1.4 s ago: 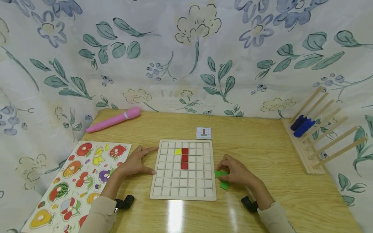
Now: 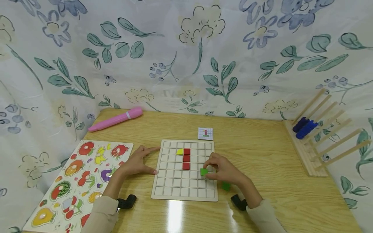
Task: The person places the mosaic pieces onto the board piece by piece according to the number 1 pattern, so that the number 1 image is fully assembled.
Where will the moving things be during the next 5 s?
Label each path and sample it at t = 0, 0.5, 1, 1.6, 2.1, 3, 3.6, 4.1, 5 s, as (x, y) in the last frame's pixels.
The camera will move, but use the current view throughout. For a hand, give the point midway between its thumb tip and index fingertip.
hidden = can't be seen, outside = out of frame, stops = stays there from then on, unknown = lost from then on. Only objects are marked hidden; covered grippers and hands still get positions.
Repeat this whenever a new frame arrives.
green square mosaic tile: (204, 172) (194, 172) (186, 173) (179, 172) stops
right hand: (199, 175) (189, 175) (181, 175) (175, 174) (174, 176) (180, 170) (206, 167) (217, 169) (224, 178)

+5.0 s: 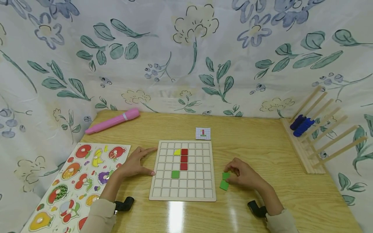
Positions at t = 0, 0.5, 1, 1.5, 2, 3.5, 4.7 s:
green square mosaic tile: (226, 176) (225, 174) (214, 173) (203, 171) (190, 172) (183, 175) (183, 175)
right hand: (222, 177) (221, 176) (210, 174) (199, 173) (185, 174) (180, 175) (213, 179)

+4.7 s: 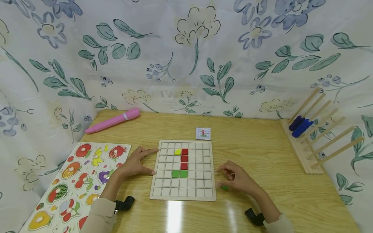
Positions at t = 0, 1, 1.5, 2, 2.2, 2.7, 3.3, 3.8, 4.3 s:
green square mosaic tile: (224, 186) (225, 185) (222, 181) (212, 177) (207, 175) (196, 174) (192, 174) stops
right hand: (214, 179) (221, 188) (219, 184) (208, 179) (203, 177) (192, 176) (188, 176) stops

